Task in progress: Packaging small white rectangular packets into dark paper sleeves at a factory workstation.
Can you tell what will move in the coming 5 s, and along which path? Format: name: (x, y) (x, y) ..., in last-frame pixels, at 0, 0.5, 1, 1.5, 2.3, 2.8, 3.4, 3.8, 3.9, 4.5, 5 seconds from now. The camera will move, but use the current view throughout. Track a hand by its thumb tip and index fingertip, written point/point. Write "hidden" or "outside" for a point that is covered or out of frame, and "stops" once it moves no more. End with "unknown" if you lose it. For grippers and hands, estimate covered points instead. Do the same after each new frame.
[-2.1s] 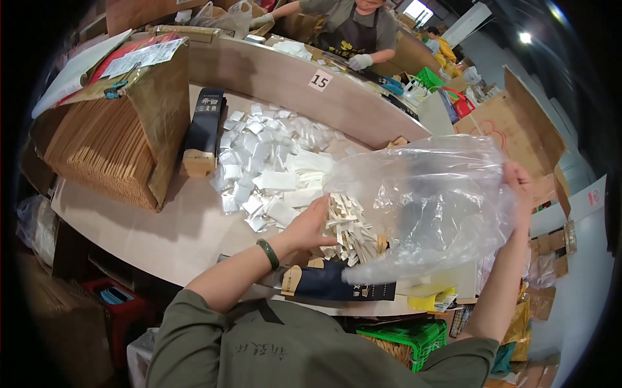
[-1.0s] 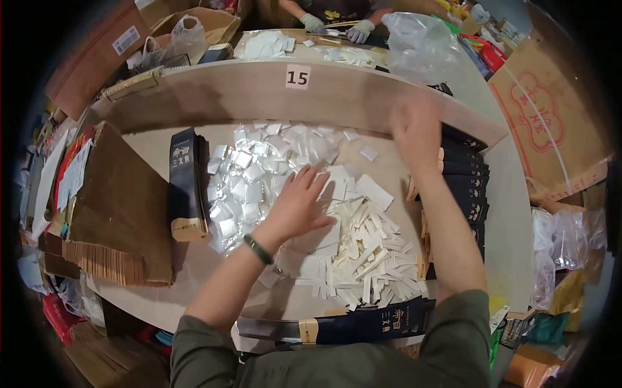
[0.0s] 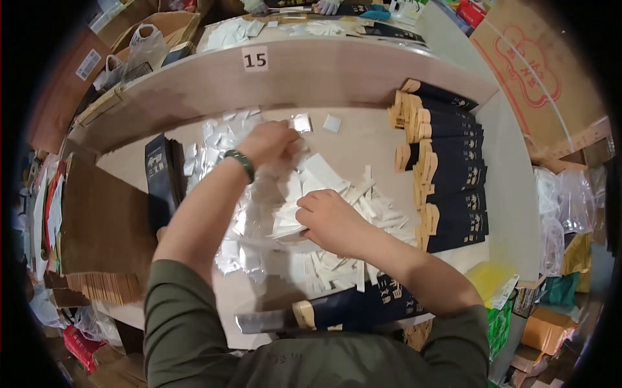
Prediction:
dark paper sleeve: (355, 307) (358, 309) (354, 318) (354, 318) (354, 318) (354, 318) (354, 318) (354, 318) (354, 318) (364, 307) (372, 311)
pair of wooden chopsticks: hidden hidden hidden hidden hidden hidden hidden hidden hidden (256, 310) (300, 304)
small square white packet: hidden hidden hidden hidden (246, 217) (275, 305) (263, 307) (263, 307) (263, 307) hidden hidden
white napkin and toothpick packet: hidden hidden hidden hidden (330, 243) (307, 224) (266, 314) (272, 314) (272, 314) (272, 314) hidden
left hand: (291, 151)/(294, 144) (242, 192)/(241, 178) (246, 227)/(235, 216) (227, 194)/(226, 179) (234, 227)/(232, 216) (274, 317)/(267, 305) (112, 266)/(105, 257) (96, 257)/(94, 244) (94, 262)/(90, 249) (226, 316)/(225, 316) (302, 326)/(295, 302)
right hand: (308, 237)/(307, 224) (334, 309)/(333, 296) (348, 259)/(348, 257) (269, 254)/(268, 249) (339, 242)/(340, 242) (317, 223)/(319, 221) (274, 320)/(260, 308) (357, 264)/(372, 219) (351, 261)/(371, 204) (317, 329)/(318, 316) (315, 328)/(305, 311)

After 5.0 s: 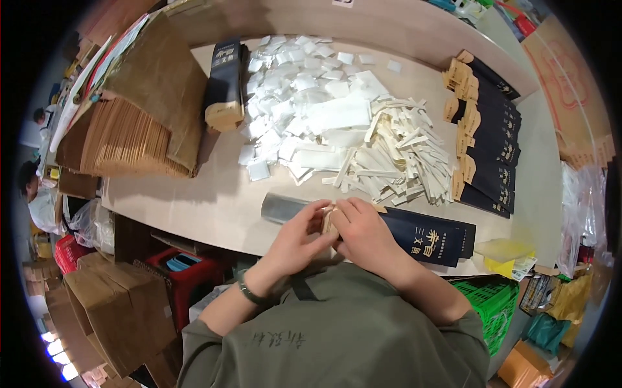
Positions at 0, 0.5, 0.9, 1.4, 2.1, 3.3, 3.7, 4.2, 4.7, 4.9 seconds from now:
metal scoop: (287, 210) (351, 211) (329, 208) (300, 230) stops
dark paper sleeve: (400, 236) (484, 185) stops
dark paper sleeve: (447, 227) (447, 227) (419, 230) (395, 231) (395, 231) (395, 231) (401, 230) (392, 233) stops
pair of wooden chopsticks: hidden hidden hidden hidden hidden (231, 190) (286, 199) (313, 230) (303, 228) (312, 225)
small square white packet: hidden hidden hidden hidden (295, 228) (264, 228) hidden hidden hidden hidden
white napkin and toothpick packet: hidden hidden hidden hidden (336, 123) (292, 230) (308, 229) (311, 220) hidden hidden
left hand: (325, 235)/(324, 209) (321, 258)/(320, 235) (307, 238)/(299, 217) (284, 216)/(284, 183) (286, 235)/(279, 239) (219, 227)/(227, 228) (248, 225)/(253, 225) (301, 232)/(297, 222) (284, 222)/(274, 207) (299, 220)/(293, 211)
right hand: (337, 245)/(333, 219) (414, 229)/(415, 212) (361, 227)/(375, 227) (360, 190)/(364, 188) (356, 120)/(355, 119) (306, 234)/(314, 230) (347, 250)/(353, 231) (338, 251)/(331, 219) stops

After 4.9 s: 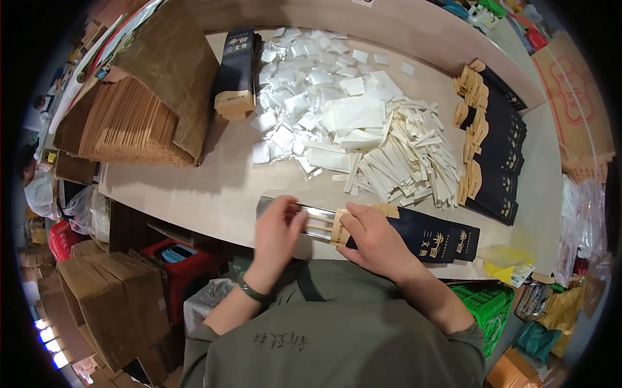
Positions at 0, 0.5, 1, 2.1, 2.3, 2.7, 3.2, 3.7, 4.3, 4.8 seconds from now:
metal scoop: (301, 215) (337, 219) (376, 222) (291, 217) (291, 217) (291, 217) (291, 217) (291, 217) (291, 217) (331, 180)
dark paper sleeve: (400, 236) (446, 220) (489, 203) (489, 203) (489, 203) (489, 203) (489, 203) (489, 203) (489, 203) hidden
dark paper sleeve: (466, 241) (452, 239) (438, 237) (407, 233) (407, 233) (407, 233) (407, 233) (411, 230) (400, 237) (497, 205)
pair of wooden chopsticks: hidden hidden hidden hidden hidden hidden hidden (297, 238) (326, 211) hidden
small square white packet: hidden hidden (268, 153) (251, 162) (298, 220) hidden hidden hidden hidden hidden
white napkin and toothpick packet: hidden hidden hidden (358, 140) (355, 143) (306, 227) (309, 223) (312, 222) hidden hidden
left hand: (308, 217)/(302, 207) (301, 231)/(300, 208) (336, 254)/(340, 231) (245, 163)/(238, 160) (289, 219)/(281, 210) (170, 142)/(161, 135) (137, 118)/(134, 110) (235, 226)/(238, 226) (321, 220)/(321, 208) (301, 225)/(290, 209)
right hand: (344, 248)/(343, 217) (393, 221)/(396, 209) (376, 236)/(389, 225) (367, 162)/(369, 160) (367, 161)/(369, 159) (318, 229)/(325, 227) (323, 229)/(332, 225) (349, 249)/(357, 230) (343, 244)/(346, 223) (449, 197)/(458, 192)

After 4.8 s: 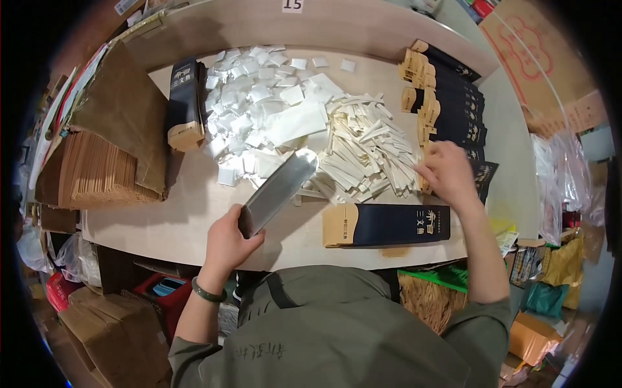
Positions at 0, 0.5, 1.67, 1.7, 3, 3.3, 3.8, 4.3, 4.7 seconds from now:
metal scoop: (279, 192) (296, 200) (263, 237) (263, 237) (263, 237) (263, 237) (263, 237) (373, 261) (305, 222)
dark paper sleeve: (387, 225) (389, 227) (362, 230) (362, 230) (375, 226) (370, 230) (378, 230) (423, 200) (452, 178)
dark paper sleeve: hidden hidden hidden hidden hidden hidden (430, 214) (430, 214) (390, 224)
pair of wooden chopsticks: hidden hidden hidden hidden (192, 217) (279, 235) (310, 218) hidden hidden
small square white packet: (227, 177) (227, 177) (273, 238) (274, 238) hidden hidden hidden hidden hidden
white napkin and toothpick packet: hidden hidden (277, 173) (277, 173) (279, 241) (279, 241) hidden hidden hidden
left hand: (265, 240)/(252, 227) (278, 244)/(271, 223) (264, 238)/(263, 227) (270, 240)/(269, 228) (174, 247)/(177, 247) (251, 240)/(249, 236) (291, 243)/(282, 207) (326, 283)/(336, 250) (283, 251)/(272, 226)
right hand: (406, 183)/(415, 177) (339, 232)/(357, 230) (290, 173)/(296, 170) (290, 174)/(295, 171) (315, 251)/(319, 236) (315, 257)/(315, 240) (317, 245)/(307, 230) (361, 248)/(364, 225) (334, 229)/(346, 228)

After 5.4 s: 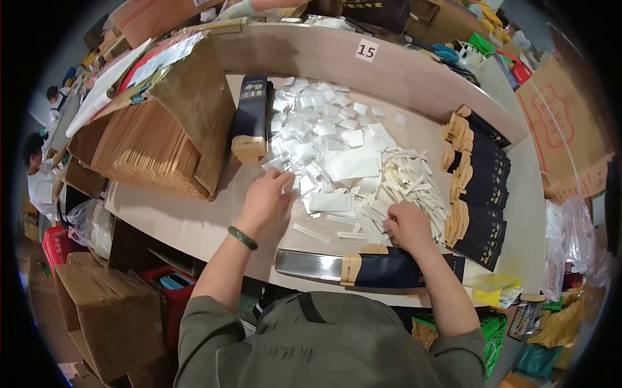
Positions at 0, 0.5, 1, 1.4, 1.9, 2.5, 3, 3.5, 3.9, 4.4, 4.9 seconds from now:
pair of wooden chopsticks: hidden hidden hidden hidden (141, 154) (331, 239) (310, 214) (306, 214) (307, 254) (317, 250) hidden
small square white packet: (288, 184) (301, 253) (301, 260) hidden hidden hidden hidden hidden hidden hidden hidden
white napkin and toothpick packet: hidden hidden (326, 189) (298, 258) (326, 276) (310, 275) (310, 257) (313, 255) (313, 255) (319, 253) hidden
left hand: (290, 194)/(290, 178) (297, 251)/(292, 240) (297, 263)/(284, 244) (163, 147)/(160, 137) (148, 206)/(151, 202) (295, 259)/(290, 252) (302, 250)/(294, 246) (268, 240)/(272, 244) (270, 244)/(264, 243) (303, 248)/(300, 239) (332, 268)/(331, 242)
right hand: (386, 224)/(394, 220) (370, 223)/(374, 222) (332, 205)/(335, 202) (309, 268)/(313, 263) (344, 247)/(344, 233) (327, 281)/(320, 272) (321, 262)/(328, 251) (339, 275)/(344, 258) (346, 283)/(356, 270) (338, 280)/(334, 250) (351, 277)/(347, 258)

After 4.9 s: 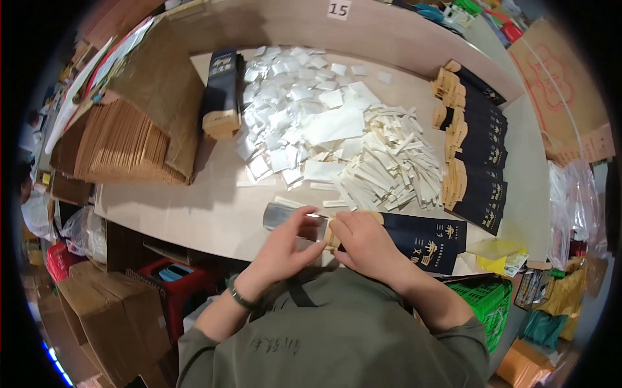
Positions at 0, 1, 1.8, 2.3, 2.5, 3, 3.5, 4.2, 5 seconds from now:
metal scoop: (292, 219) (329, 226) (292, 236) (292, 236) (292, 236) (292, 236) (292, 236) (292, 236) (368, 236)
dark paper sleeve: (397, 242) (476, 197) (476, 197) (476, 197) (476, 197) (476, 197) (476, 197) (476, 197) hidden
dark paper sleeve: (447, 229) (414, 232) (383, 241) (383, 241) (383, 241) (383, 241) (391, 232) (401, 247) (477, 200)
pair of wooden chopsticks: hidden hidden hidden hidden hidden hidden (279, 228) (335, 225) hidden
small square white packet: hidden hidden (273, 155) (295, 237) (295, 237) hidden hidden hidden hidden
white napkin and toothpick packet: hidden hidden hidden (328, 131) (321, 124) (289, 234) (292, 232) hidden hidden
left hand: (320, 242)/(316, 213) (306, 255)/(303, 225) (273, 168)/(274, 158) (196, 179)/(193, 169) (131, 143)/(129, 138) (113, 144)/(113, 133) (247, 230)/(247, 226) (330, 243)/(326, 211) (329, 268)/(335, 243)
right hand: (342, 250)/(335, 230) (359, 230)/(370, 235) (373, 181)/(373, 177) (350, 133)/(349, 131) (333, 135)/(339, 134) (306, 243)/(308, 235) (339, 258)/(342, 240) (346, 254)/(347, 232) (359, 245)/(373, 233)

